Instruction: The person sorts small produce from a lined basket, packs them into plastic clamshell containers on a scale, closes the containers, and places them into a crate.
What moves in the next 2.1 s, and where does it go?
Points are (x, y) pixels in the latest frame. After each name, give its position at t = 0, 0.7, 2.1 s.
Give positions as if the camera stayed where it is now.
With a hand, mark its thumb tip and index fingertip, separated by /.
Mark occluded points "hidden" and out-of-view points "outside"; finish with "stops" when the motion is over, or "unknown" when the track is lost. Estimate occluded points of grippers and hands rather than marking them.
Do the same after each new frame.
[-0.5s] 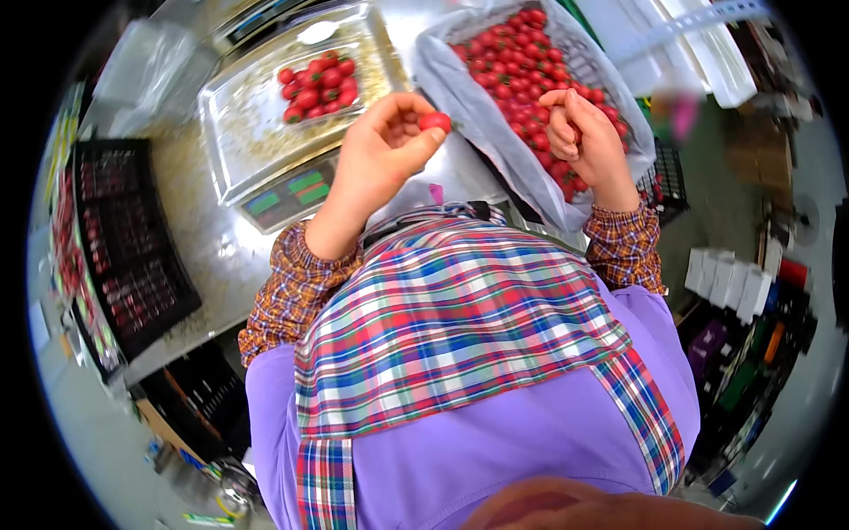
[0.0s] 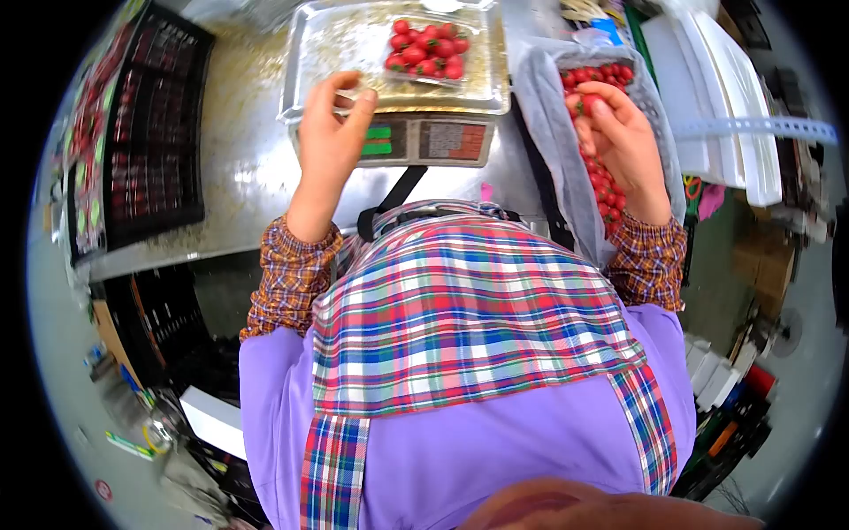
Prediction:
left hand: (373, 96)/(358, 78) (413, 198)/(414, 195) (427, 190)/(427, 188)
right hand: (598, 100)/(579, 88) (587, 67)/(594, 63) (541, 35)/(523, 31)

